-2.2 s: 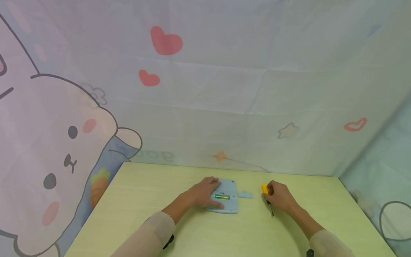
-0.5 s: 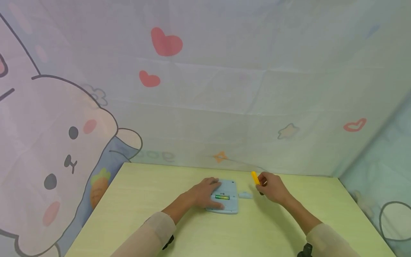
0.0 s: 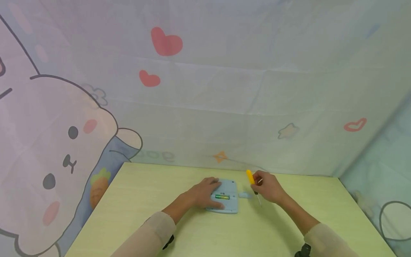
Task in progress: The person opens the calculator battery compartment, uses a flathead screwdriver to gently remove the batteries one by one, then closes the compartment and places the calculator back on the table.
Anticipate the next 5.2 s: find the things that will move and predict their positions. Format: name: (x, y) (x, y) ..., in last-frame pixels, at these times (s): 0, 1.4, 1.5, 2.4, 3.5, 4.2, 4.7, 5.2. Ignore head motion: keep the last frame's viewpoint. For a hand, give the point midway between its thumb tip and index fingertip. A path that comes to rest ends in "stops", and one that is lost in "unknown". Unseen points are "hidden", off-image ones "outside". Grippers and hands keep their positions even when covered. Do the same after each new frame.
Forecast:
yellow-handled screwdriver: (252, 181) (242, 181) (242, 181) (237, 179) (236, 175) (233, 177) (236, 177) (240, 176)
right hand: (248, 180) (238, 180) (237, 180) (232, 178) (230, 175) (228, 176) (230, 177) (232, 177)

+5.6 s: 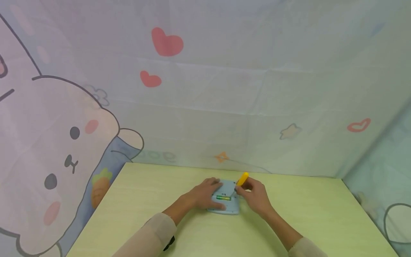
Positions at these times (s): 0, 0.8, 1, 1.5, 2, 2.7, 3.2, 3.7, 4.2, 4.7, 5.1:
yellow-handled screwdriver: (241, 182) (243, 182) (245, 181) (244, 182) (246, 183) (243, 184) (242, 183) (244, 181) (247, 180) (250, 179) (253, 178)
right hand: (232, 183) (235, 182) (235, 182) (235, 182) (237, 183) (235, 184) (234, 183) (236, 180) (241, 179) (244, 177) (248, 177)

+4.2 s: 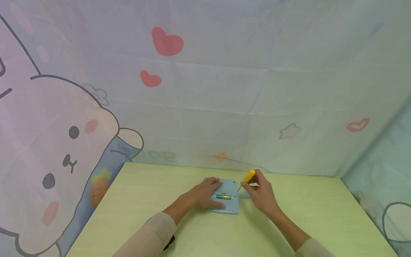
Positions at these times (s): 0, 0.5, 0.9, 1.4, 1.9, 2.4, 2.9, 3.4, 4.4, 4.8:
yellow-handled screwdriver: (247, 179) (249, 178) (252, 177) (255, 180) (258, 181) (259, 179) (260, 180) (262, 182) (263, 189) (263, 190)
right hand: (241, 178) (243, 176) (247, 176) (249, 179) (252, 180) (254, 179) (254, 180) (256, 182) (258, 188) (258, 189)

